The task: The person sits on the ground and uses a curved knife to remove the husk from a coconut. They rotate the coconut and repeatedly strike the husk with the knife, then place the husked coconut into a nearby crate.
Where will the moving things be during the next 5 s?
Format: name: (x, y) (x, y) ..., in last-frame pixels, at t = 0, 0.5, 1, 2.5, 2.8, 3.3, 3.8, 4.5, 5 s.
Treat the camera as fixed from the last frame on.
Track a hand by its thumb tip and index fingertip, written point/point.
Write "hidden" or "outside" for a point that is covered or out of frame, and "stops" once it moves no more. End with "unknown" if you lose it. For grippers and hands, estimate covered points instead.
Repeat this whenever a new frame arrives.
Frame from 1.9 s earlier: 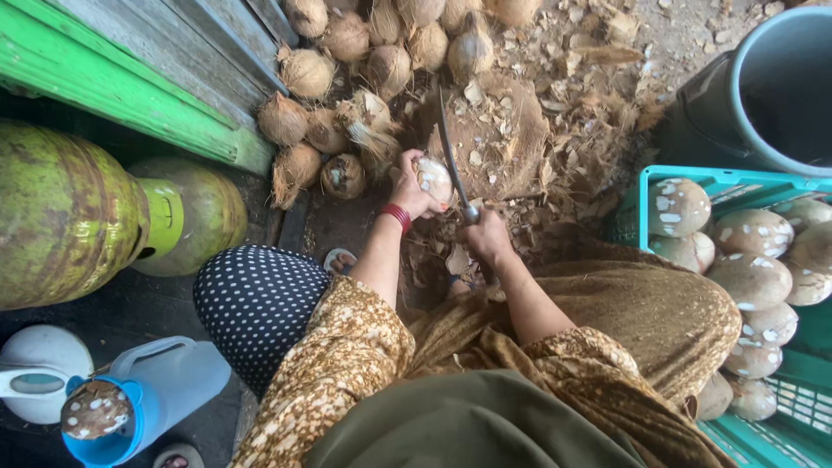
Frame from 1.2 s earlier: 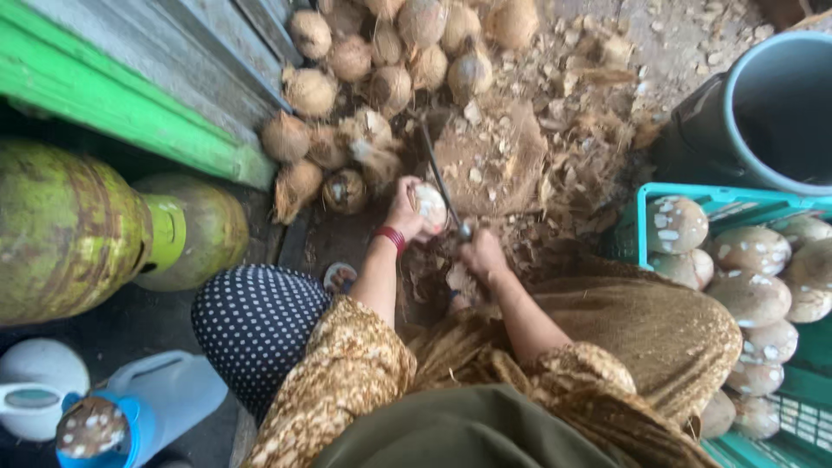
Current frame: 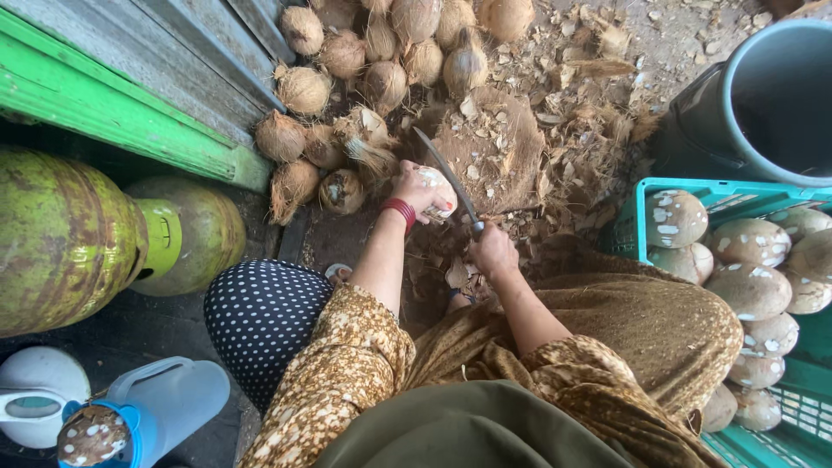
pale partly shelled coconut: (435, 191) (442, 184) (440, 190) (441, 181) (453, 181) (453, 186) (453, 186) (451, 198) (449, 188)
curved knife: (454, 183) (452, 171) (465, 195) (478, 177) (463, 152) (472, 148) (467, 158) (467, 176) (449, 152)
left hand: (445, 207)/(416, 167) (458, 208)/(424, 165) (457, 214)/(422, 168) (448, 210)/(431, 151) (451, 206)/(442, 157) (451, 205)/(439, 164) (458, 210)/(440, 165) (450, 218)/(441, 175) (452, 199)/(435, 159)
right hand: (478, 244)/(480, 233) (467, 232)/(475, 220) (465, 238)/(473, 228) (469, 249)/(476, 239) (474, 231)/(480, 218) (473, 234)/(482, 220) (471, 235)/(479, 222) (457, 244)/(465, 235) (465, 224)/(475, 207)

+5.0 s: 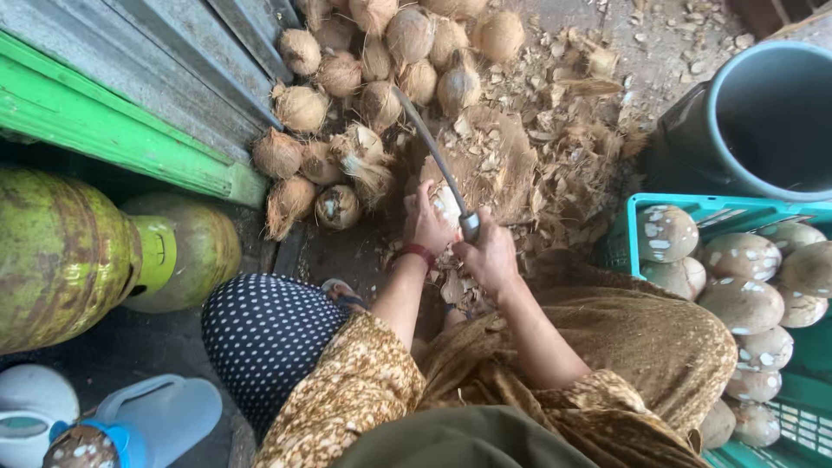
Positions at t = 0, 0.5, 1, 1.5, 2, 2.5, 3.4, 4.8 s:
curved knife: (443, 169) (466, 177) (448, 184) (462, 164) (444, 184) (444, 194) (485, 172) (457, 176)
left hand: (447, 215)/(431, 175) (461, 221)/(417, 186) (459, 235)/(433, 182) (456, 230)/(429, 180) (453, 236)/(427, 187) (454, 229)/(424, 177) (452, 226)/(433, 177) (453, 224)/(430, 173)
right hand: (460, 239)/(470, 222) (468, 252)/(472, 239) (468, 251)/(475, 244) (468, 250)/(476, 237) (463, 262)/(471, 246) (461, 260)/(474, 240) (472, 238)/(479, 227) (467, 254)/(477, 238)

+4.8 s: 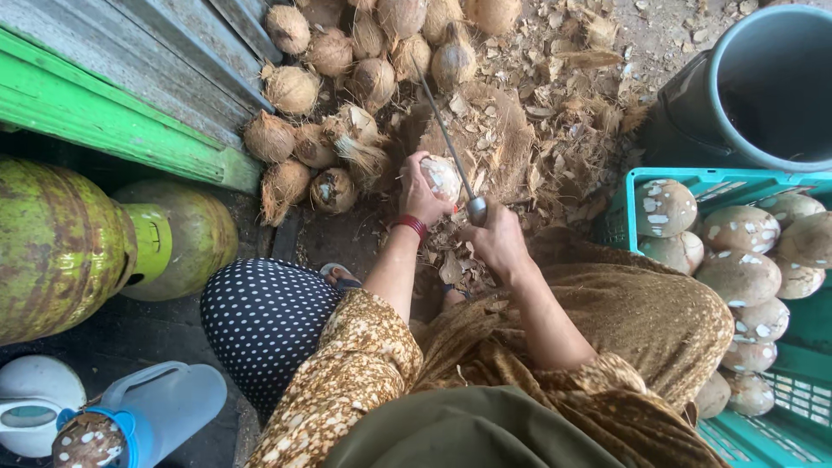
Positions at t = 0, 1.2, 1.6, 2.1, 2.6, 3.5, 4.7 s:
curved knife: (454, 155) (468, 206) (439, 168) (477, 172) (456, 169) (436, 157) (462, 194)
left hand: (451, 204)/(426, 152) (449, 215)/(426, 165) (447, 212)/(419, 163) (452, 213)/(424, 162) (449, 207)/(409, 164) (446, 203)/(423, 163) (451, 213)/(409, 173)
right hand: (466, 234)/(475, 218) (455, 235)/(456, 225) (462, 234)/(468, 218) (471, 230)/(471, 221) (461, 245)/(467, 230) (456, 233)/(468, 219) (457, 237)/(468, 232)

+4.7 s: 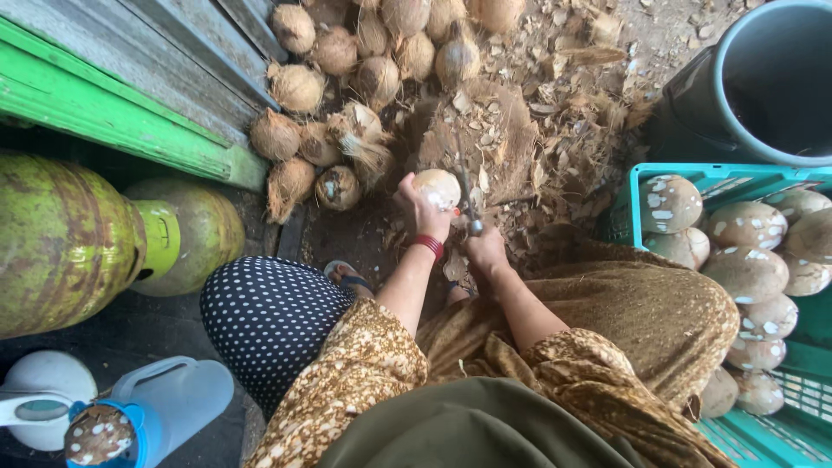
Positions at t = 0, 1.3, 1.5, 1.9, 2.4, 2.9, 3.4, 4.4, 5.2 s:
pale partly shelled coconut: (437, 190) (449, 184) (454, 184) (449, 181) (447, 181) (445, 183) (433, 189) (438, 189) (444, 193)
curved knife: (467, 192) (445, 152) (475, 185) (465, 169) (460, 162) (451, 156) (450, 182) (457, 173) (446, 167)
left hand: (455, 212)/(413, 172) (460, 206)/(434, 155) (467, 208)/(438, 162) (467, 211)/(432, 156) (465, 209)/(437, 163) (461, 211)/(428, 167) (452, 213)/(418, 171) (451, 215)/(428, 161) (449, 217)/(430, 172)
right hand: (461, 236)/(472, 231) (465, 227)/(474, 218) (474, 226)/(478, 218) (466, 230)/(471, 227) (466, 224)/(476, 215) (469, 234)/(474, 221) (456, 242)/(462, 233) (459, 239)/(465, 240) (459, 229)/(468, 210)

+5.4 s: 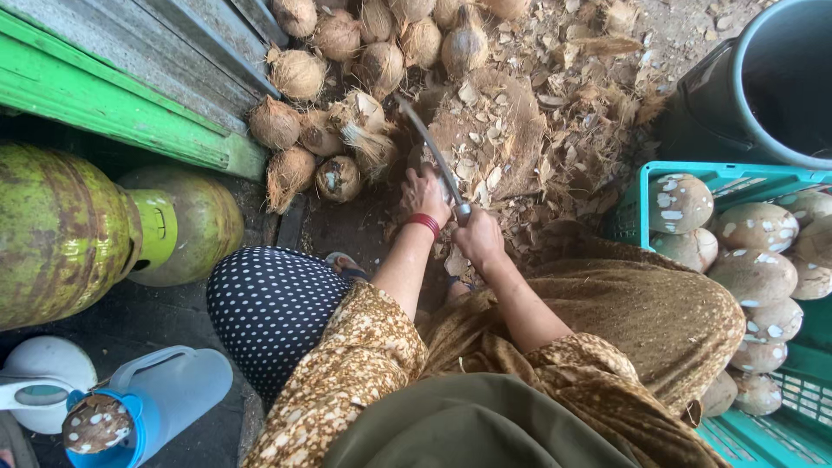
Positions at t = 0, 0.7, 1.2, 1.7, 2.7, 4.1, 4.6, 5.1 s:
curved knife: (441, 161) (453, 162) (454, 166) (474, 193) (454, 163) (469, 128) (446, 159) (445, 164)
right hand: (457, 228)/(462, 222) (458, 232)/(465, 222) (455, 237)/(459, 232) (467, 234)/(476, 216) (462, 237)/(470, 224) (471, 214)/(486, 199) (462, 231)/(464, 216) (455, 234)/(461, 220)

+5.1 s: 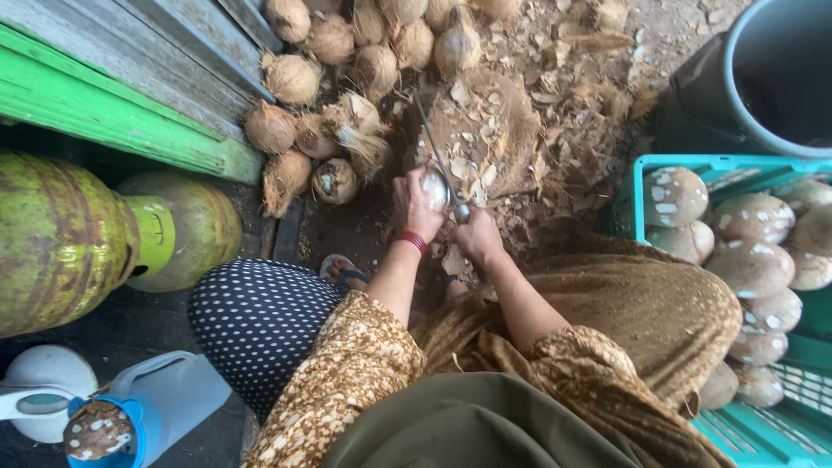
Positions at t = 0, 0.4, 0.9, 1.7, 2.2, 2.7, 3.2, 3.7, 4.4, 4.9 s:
pale partly shelled coconut: (433, 190) (433, 190) (435, 177) (431, 186) (437, 176) (439, 172) (434, 179) (435, 163) (434, 163) (435, 170)
curved knife: (441, 164) (463, 149) (451, 152) (451, 164) (458, 156) (453, 157) (445, 163) (432, 127) (432, 123) (442, 134)
left hand: (439, 208)/(423, 168) (441, 211)/(419, 170) (454, 205)/(425, 157) (442, 201)/(419, 167) (453, 203)/(416, 146) (455, 199)/(432, 147) (449, 206)/(426, 150) (452, 176)/(422, 132) (451, 191)/(422, 143) (448, 197)/(420, 143)
right hand: (453, 234)/(459, 219) (465, 209)/(467, 199) (454, 235)/(460, 227) (465, 235)/(473, 222) (460, 232)/(467, 224) (462, 226)/(470, 214) (459, 225)/(471, 217) (461, 209)/(470, 195) (456, 208)/(465, 191) (459, 216)/(466, 200)

